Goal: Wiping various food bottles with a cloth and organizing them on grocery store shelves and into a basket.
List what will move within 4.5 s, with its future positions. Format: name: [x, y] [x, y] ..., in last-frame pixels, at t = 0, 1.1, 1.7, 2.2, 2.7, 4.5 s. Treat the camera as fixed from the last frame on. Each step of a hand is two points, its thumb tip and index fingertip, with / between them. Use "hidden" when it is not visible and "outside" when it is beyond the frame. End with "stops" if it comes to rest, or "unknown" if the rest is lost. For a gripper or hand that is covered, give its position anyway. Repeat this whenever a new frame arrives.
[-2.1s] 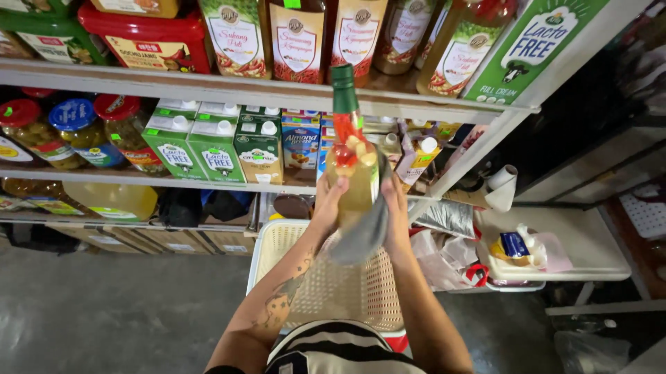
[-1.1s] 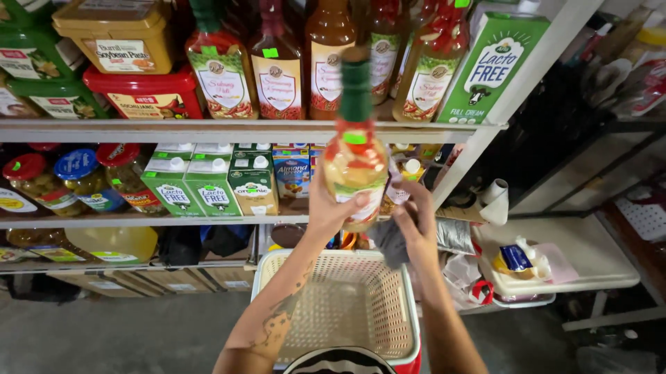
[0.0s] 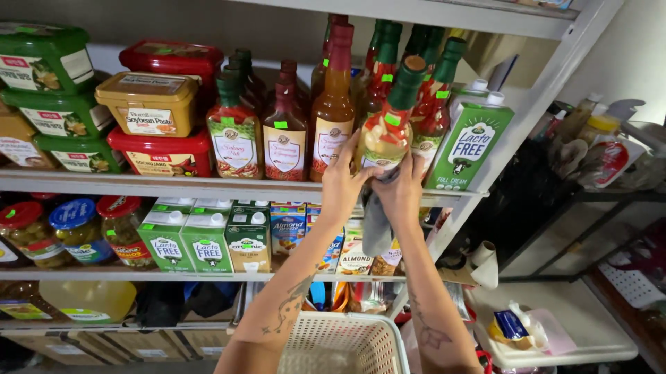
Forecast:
green-capped pale vinegar bottle with chilies and garlic: [387, 133] [382, 124] [382, 123] [382, 112] stops
gray cloth: [376, 223] [372, 223] [368, 225] [379, 206] [347, 175] outside
red-capped amber vinegar bottle: [333, 114] [333, 114] [333, 114] [333, 114] [333, 95] outside
left hand: [383, 168]/[354, 131] [368, 173]/[353, 169] [367, 171]/[353, 174] [344, 155]/[335, 126] [322, 149]/[316, 114] outside
right hand: [373, 175]/[405, 144] [380, 176]/[394, 172] [380, 174]/[391, 175] [384, 147]/[392, 142] [326, 98]/[360, 82] outside

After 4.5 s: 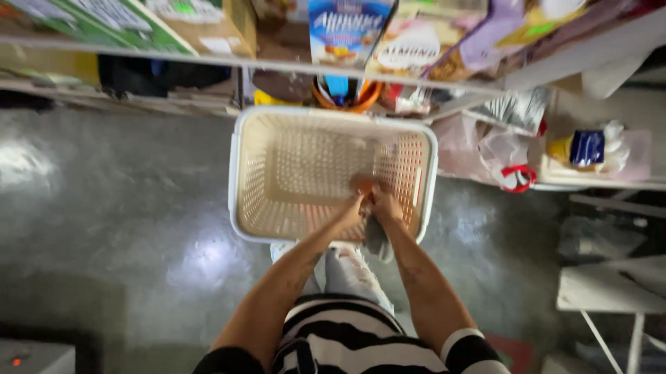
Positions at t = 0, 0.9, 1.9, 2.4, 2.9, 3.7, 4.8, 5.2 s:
gray cloth: [375, 237] hidden hidden [380, 229] [367, 196] [367, 188] hidden hidden
red-capped amber vinegar bottle: [363, 187] hidden [360, 208] stops
red-capped amber vinegar bottle: hidden hidden hidden [348, 174] [346, 153] hidden hidden [358, 183]

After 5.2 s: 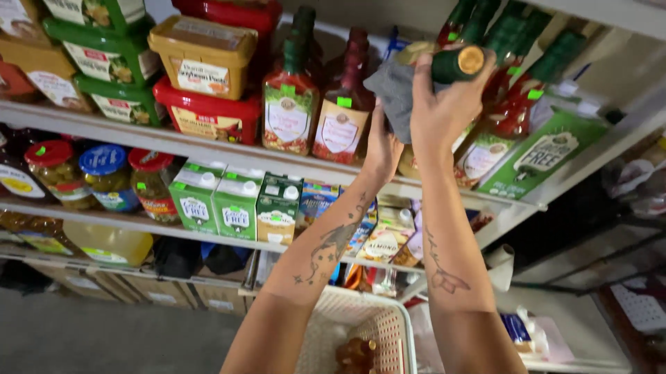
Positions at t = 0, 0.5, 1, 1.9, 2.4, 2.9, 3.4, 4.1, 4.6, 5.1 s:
gray cloth: [395, 93] [485, 286] [423, 312] [392, 295] [409, 331] [434, 310] [381, 319] [352, 272] [353, 317] [376, 277]
green-capped pale vinegar bottle with chilies: [429, 64] [484, 201] [354, 290] [366, 305] [384, 294] [389, 279] [358, 269] [326, 266] [346, 253] [361, 243]
left hand: [378, 103]/[404, 91] [400, 245]/[388, 176] [353, 336]/[343, 286] [354, 320]/[349, 299] [373, 310]/[366, 285] [405, 313]/[380, 269] [366, 293]/[357, 267] [324, 281]/[320, 249] [351, 288]/[335, 243] [360, 264]/[355, 239]
right hand: [425, 55]/[472, 43] [579, 239]/[594, 215] [438, 275]/[438, 271] [392, 290]/[389, 279] [406, 312]/[410, 295] [415, 335]/[441, 311] [383, 323]/[395, 298] [358, 262]/[355, 246] [376, 292]/[370, 284] [384, 276]/[393, 254]

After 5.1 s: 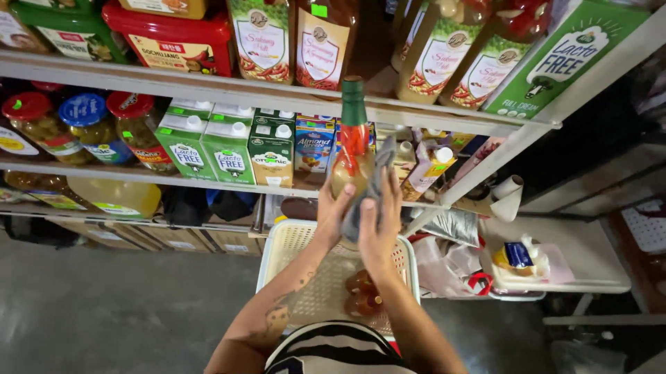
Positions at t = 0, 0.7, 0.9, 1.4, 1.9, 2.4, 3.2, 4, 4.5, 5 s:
gray cloth: [368, 197] [364, 199] [382, 182] [384, 227] [390, 195] [343, 243] [388, 212] [381, 139] [379, 133] [376, 146]
green-capped pale vinegar bottle with chilies: [353, 166] [347, 157] [354, 184] [358, 174] [370, 164] [348, 166] [355, 163] [407, 41] [401, 22] [392, 6]
left hand: [351, 186]/[348, 163] [348, 182]/[350, 166] [342, 191]/[343, 178] [344, 187]/[342, 169] [369, 189]/[359, 158] [336, 185]/[334, 166] [365, 194]/[344, 143] [410, 95]/[370, 0] [403, 71]/[355, 6] [392, 58]/outside
right hand: [376, 196]/[386, 174] [362, 206]/[375, 175] [390, 170]/[388, 150] [391, 202]/[375, 183] [391, 198]/[408, 174] [375, 208]/[353, 200] [398, 200]/[407, 179] [393, 89]/[428, 50] [381, 87]/[420, 47] [394, 73]/[416, 38]

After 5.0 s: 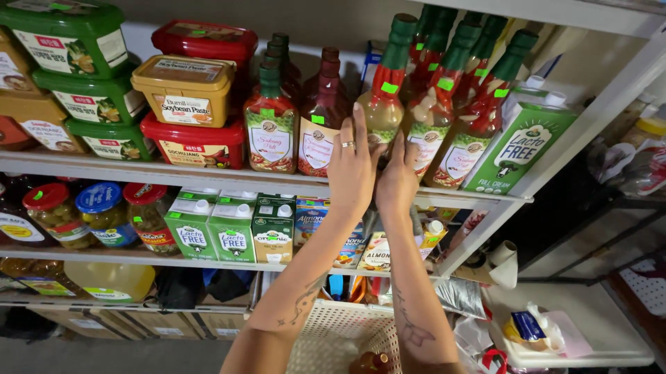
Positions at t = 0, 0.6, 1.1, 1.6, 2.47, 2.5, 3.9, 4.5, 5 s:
gray cloth: [375, 216] [398, 221] [381, 211] [385, 196] [408, 190] [408, 190] [388, 367] outside outside
red-capped amber vinegar bottle: hidden hidden hidden hidden hidden hidden hidden outside [357, 362]
green-capped pale vinegar bottle with chilies: [381, 109] [377, 100] [370, 84] [373, 77] [371, 66] [371, 66] hidden hidden hidden
left hand: [383, 146]/[355, 106] [384, 156]/[358, 141] [378, 118]/[369, 131] [368, 103]/[362, 113] [365, 75]/[367, 99] [365, 75]/[368, 99] [402, 312]/[396, 290] outside outside/[337, 350]
right hand: [386, 156]/[401, 130] [377, 167]/[379, 151] [367, 157]/[375, 132] [362, 144]/[365, 140] [403, 179]/[403, 165] [408, 185]/[407, 169] [386, 324]/[386, 317] outside [370, 363]/[377, 360]

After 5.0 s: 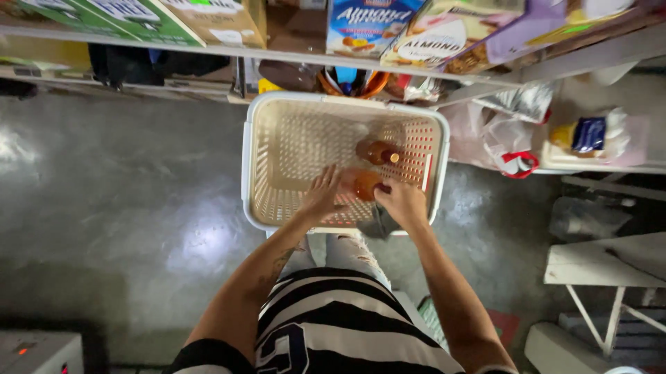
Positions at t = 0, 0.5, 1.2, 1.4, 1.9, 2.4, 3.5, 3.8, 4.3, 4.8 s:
gray cloth: [377, 221] [456, 183] [356, 208] [373, 188] [407, 181] [459, 156] [372, 225] [415, 149] [427, 170] [408, 186]
red-capped amber vinegar bottle: [363, 185] [337, 178] [351, 120] [344, 191] [376, 178] [418, 125] [370, 132] [359, 155] [387, 181] [380, 148]
left hand: [347, 209]/[343, 167] [348, 198]/[334, 139] [342, 155]/[331, 123] [339, 176]/[350, 138] [361, 177]/[367, 127] [420, 168]/[392, 100] [363, 157]/[362, 106] [345, 161]/[352, 115] [379, 187]/[382, 132] [373, 160]/[374, 113]
right hand: [378, 191]/[387, 185] [488, 165]/[479, 147] [294, 219]/[314, 180] [359, 186]/[397, 148] [417, 174]/[421, 144] [441, 176]/[428, 168] [356, 234]/[351, 224] [439, 150]/[451, 127] [448, 139]/[449, 98] [430, 173]/[424, 127]

